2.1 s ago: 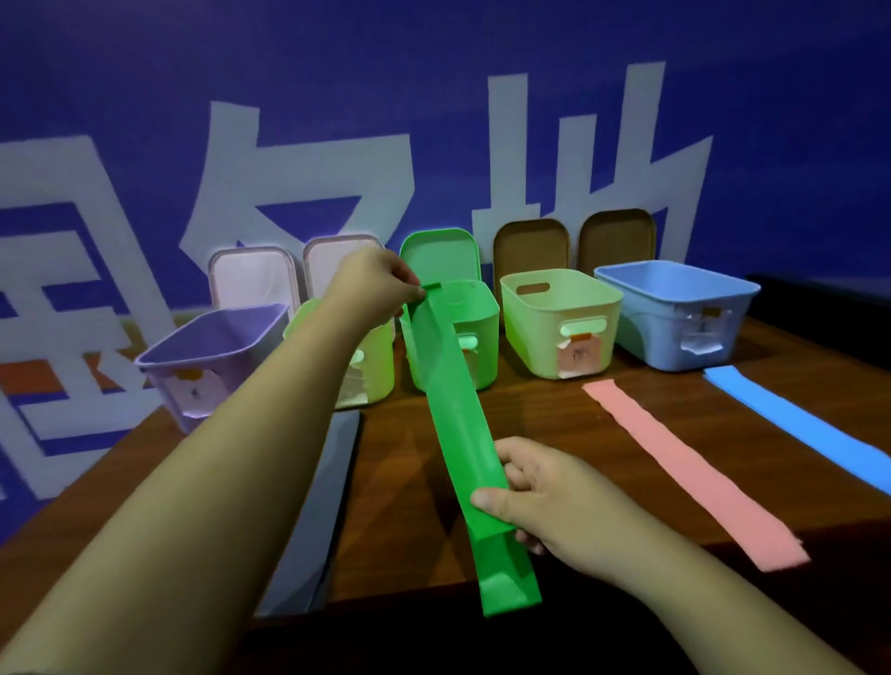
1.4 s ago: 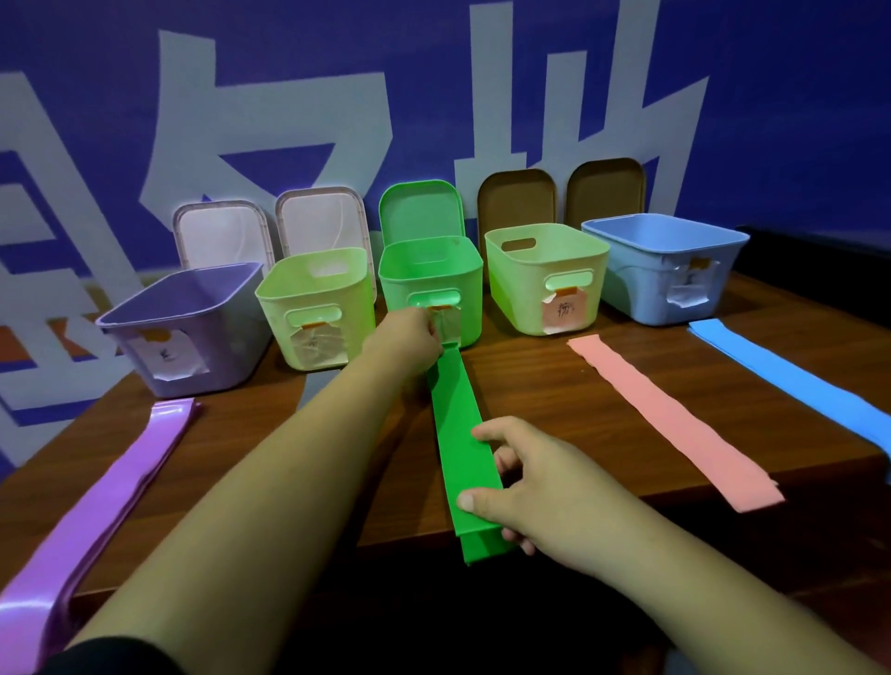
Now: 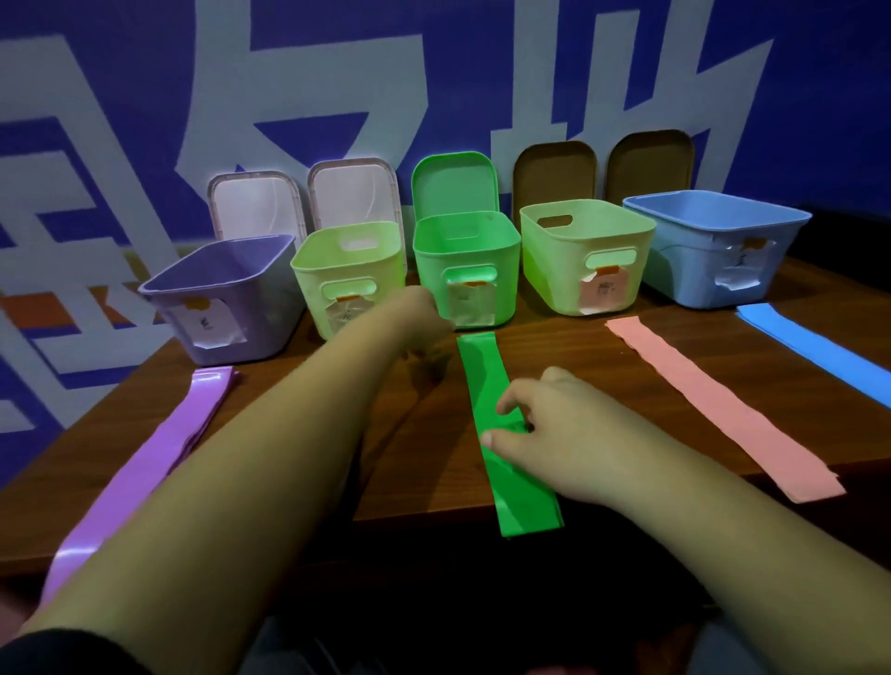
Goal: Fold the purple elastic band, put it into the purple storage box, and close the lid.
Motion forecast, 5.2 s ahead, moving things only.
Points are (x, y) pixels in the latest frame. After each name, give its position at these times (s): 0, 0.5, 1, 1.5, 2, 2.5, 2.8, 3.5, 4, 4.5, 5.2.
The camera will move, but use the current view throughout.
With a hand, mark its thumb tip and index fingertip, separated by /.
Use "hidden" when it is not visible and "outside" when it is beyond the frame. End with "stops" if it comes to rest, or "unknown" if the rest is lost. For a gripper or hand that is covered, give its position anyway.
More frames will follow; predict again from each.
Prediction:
purple elastic band: (139, 470) (139, 470) (166, 488) (158, 481) (169, 429) (157, 450) (153, 452) (164, 450) (116, 456) (94, 499) (148, 441)
left hand: (451, 322)/(435, 333) (190, 348)/(191, 356) (193, 383)/(194, 364) (186, 408)/(193, 372) (195, 373)/(188, 354) (169, 389)/(177, 370) (139, 389)/(178, 379) (165, 414)/(182, 377) (123, 442)/(137, 412) (77, 466)/(122, 449) (168, 400)/(194, 380)
right hand: (476, 432)/(490, 404) (254, 382)/(264, 397) (217, 376)/(241, 383) (221, 349)/(214, 342) (195, 333)/(189, 323) (166, 408)/(156, 400) (171, 429)/(162, 426) (183, 404)/(202, 389) (144, 426)/(119, 403) (104, 533)/(91, 497) (153, 444)/(144, 424)

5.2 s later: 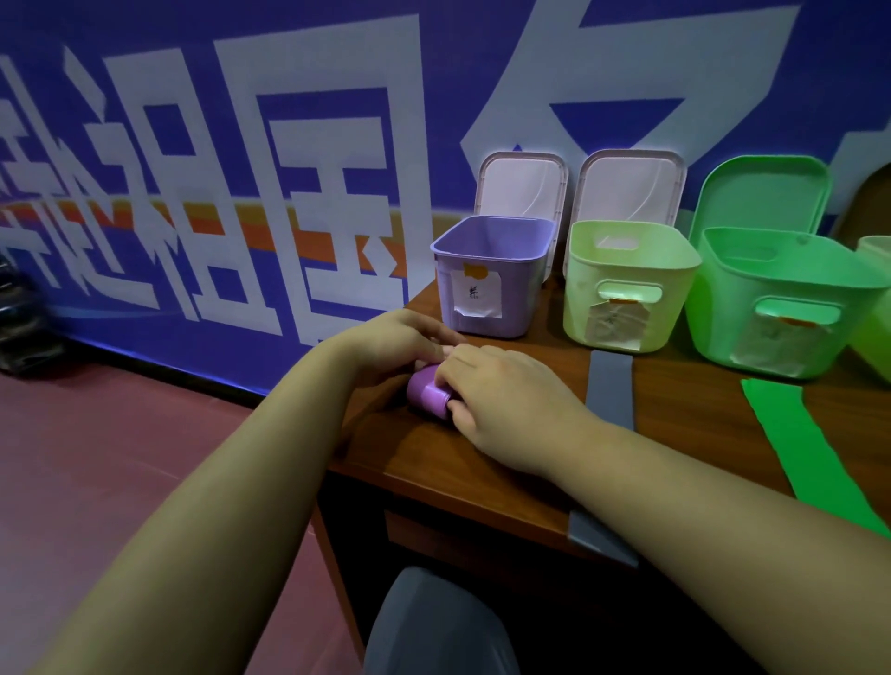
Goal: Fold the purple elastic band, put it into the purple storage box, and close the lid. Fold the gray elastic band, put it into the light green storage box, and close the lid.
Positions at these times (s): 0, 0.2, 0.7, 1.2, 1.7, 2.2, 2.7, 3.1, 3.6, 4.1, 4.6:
purple elastic band: (430, 391) (464, 346) stops
gray elastic band: (610, 404) (610, 404) (610, 404) (610, 404) (606, 452) (605, 452) (610, 449) (616, 442) (621, 404) (618, 427) (614, 426)
left hand: (443, 358)/(465, 345) (465, 322)/(472, 314) (467, 305)/(463, 314) (611, 367)/(587, 369) (607, 375)/(599, 340) (606, 375)/(599, 334) (595, 373)/(594, 334) (608, 383)/(612, 346) (603, 361)/(610, 338) (604, 371)/(607, 363) (586, 372)/(593, 365)
right hand: (446, 399)/(438, 376) (475, 371)/(470, 351) (527, 372)/(512, 339) (657, 375)/(648, 367) (620, 360)/(620, 344) (620, 361)/(621, 363) (640, 348)/(636, 342) (626, 335)/(621, 331) (634, 329)/(623, 320) (620, 404)/(609, 393) (617, 379)/(613, 393)

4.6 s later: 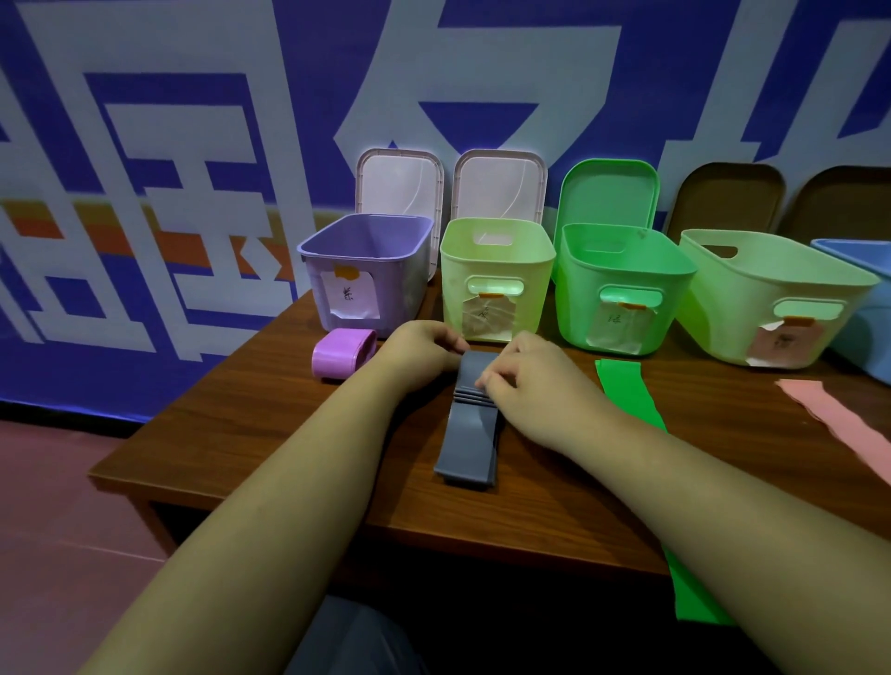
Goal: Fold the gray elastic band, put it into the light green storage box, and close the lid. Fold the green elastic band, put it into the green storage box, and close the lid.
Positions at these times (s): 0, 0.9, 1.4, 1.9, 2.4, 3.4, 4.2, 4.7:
green elastic band: (643, 412) (643, 412) (643, 412) (643, 412) (643, 412) (643, 412) (671, 483) (666, 483)
gray elastic band: (471, 418) (474, 408) (473, 372) (465, 394) (467, 389) (498, 360) (485, 353) (485, 353)
left hand: (460, 366)/(466, 358) (472, 386)/(477, 354) (464, 361)/(473, 335) (436, 377)/(467, 362) (469, 349)/(474, 347) (500, 310)/(502, 312) (609, 370)/(612, 360) (627, 373)/(604, 377)
right hand: (481, 371)/(480, 385) (476, 381)/(484, 357) (479, 355)/(474, 325) (470, 425)/(464, 377) (477, 403)/(468, 369) (600, 350)/(583, 343) (633, 368)/(620, 343) (632, 366)/(620, 357)

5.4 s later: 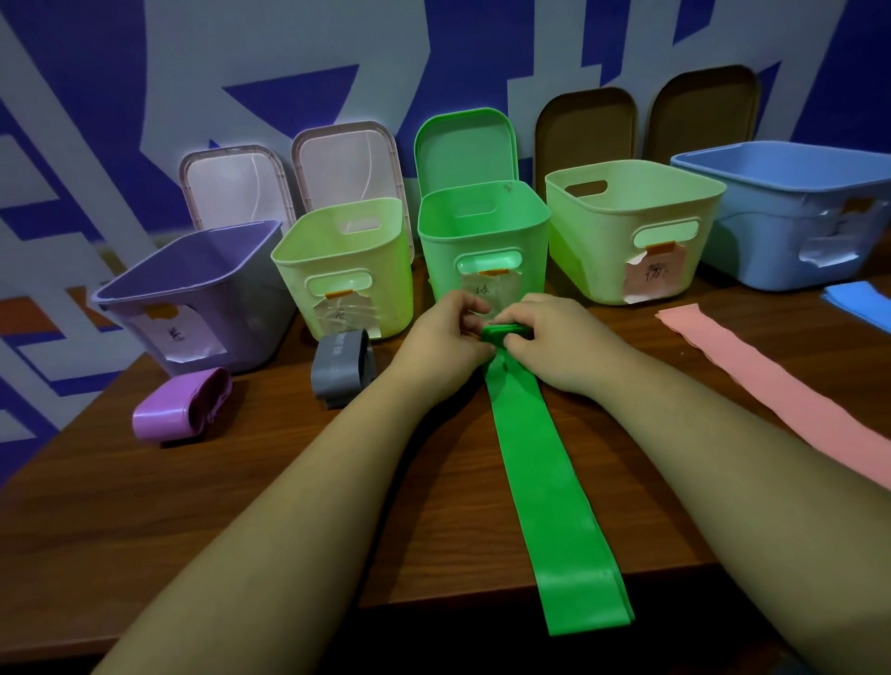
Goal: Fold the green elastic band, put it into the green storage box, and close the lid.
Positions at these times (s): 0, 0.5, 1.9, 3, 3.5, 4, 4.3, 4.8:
green elastic band: (540, 468) (534, 436) (520, 439) (515, 408) (522, 437) (519, 438) (518, 424) (497, 367)
left hand: (491, 351)/(486, 313) (503, 358)/(502, 344) (491, 357)/(484, 353) (503, 370)/(507, 341) (494, 401)/(508, 377) (515, 382)/(514, 383) (509, 370)/(509, 370) (488, 328)/(484, 325)
right hand: (506, 333)/(491, 322) (510, 304)/(496, 301) (511, 338)/(503, 331) (523, 331)/(509, 325) (554, 433)/(532, 416) (542, 461)/(529, 423) (530, 457)/(522, 407) (510, 385)/(500, 349)

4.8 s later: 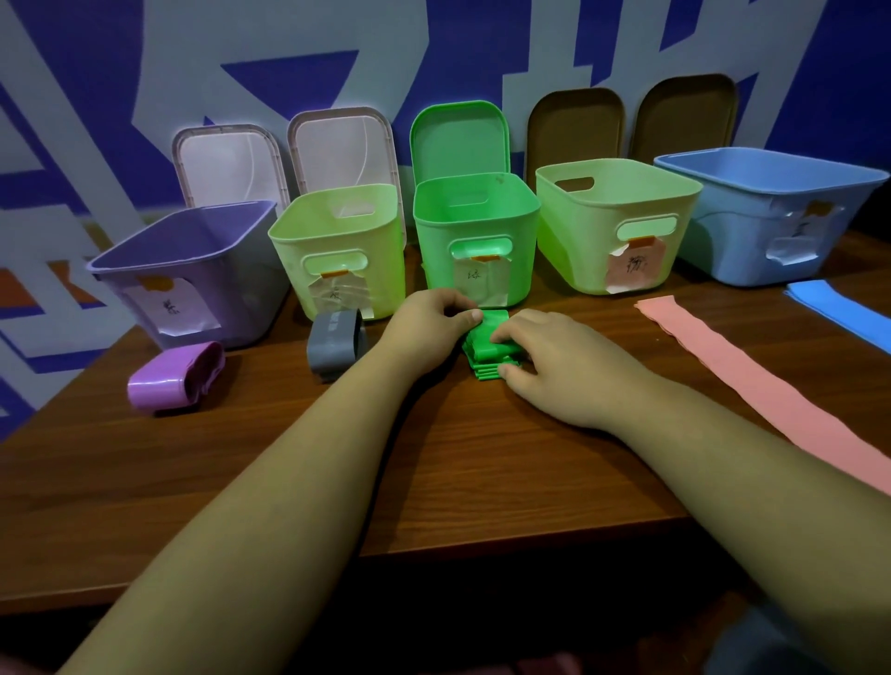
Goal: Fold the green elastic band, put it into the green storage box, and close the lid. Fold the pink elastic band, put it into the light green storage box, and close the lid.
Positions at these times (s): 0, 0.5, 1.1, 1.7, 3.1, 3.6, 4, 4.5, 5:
pink elastic band: (763, 394) (763, 394) (763, 394) (775, 418) (799, 426) (793, 432) (796, 427) (798, 429) (788, 416)
left hand: (478, 311)/(475, 308) (467, 314)/(466, 306) (596, 305)/(605, 310) (669, 302)/(652, 292) (688, 334)/(702, 316) (686, 337)/(703, 325) (686, 330)/(694, 326) (673, 336)/(695, 332) (656, 319)/(682, 319)
right hand: (499, 363)/(490, 330) (503, 368)/(491, 332) (663, 315)/(643, 316) (686, 301)/(658, 283) (755, 342)/(735, 336) (764, 370)/(736, 367) (782, 357)/(743, 349) (750, 351)/(750, 369) (722, 338)/(714, 326)

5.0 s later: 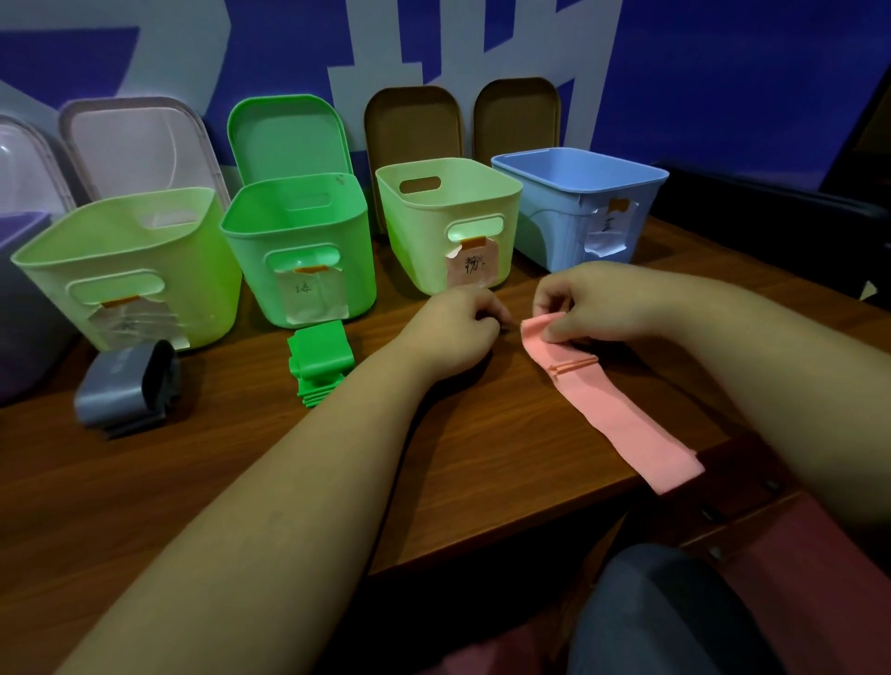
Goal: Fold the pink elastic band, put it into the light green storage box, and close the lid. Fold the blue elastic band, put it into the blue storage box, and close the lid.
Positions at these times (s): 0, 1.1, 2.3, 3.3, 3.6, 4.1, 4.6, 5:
pink elastic band: (601, 401) (554, 359) (507, 325) stops
blue elastic band: (743, 341) (743, 341) (743, 341) (743, 341) (743, 341) (805, 307) (836, 303) (877, 328)
left hand: (487, 321)/(512, 319) (525, 354)/(520, 326) (489, 295)/(475, 283) (629, 279)/(609, 283) (634, 278)/(605, 282) (634, 283)/(628, 259) (645, 297)/(638, 270) (655, 307)/(690, 298)
right hand: (545, 334)/(537, 324) (588, 374)/(568, 361) (526, 362)/(515, 321) (689, 296)/(680, 301) (663, 278)/(652, 269) (650, 273)/(621, 259) (681, 274)/(682, 266) (745, 324)/(736, 315)

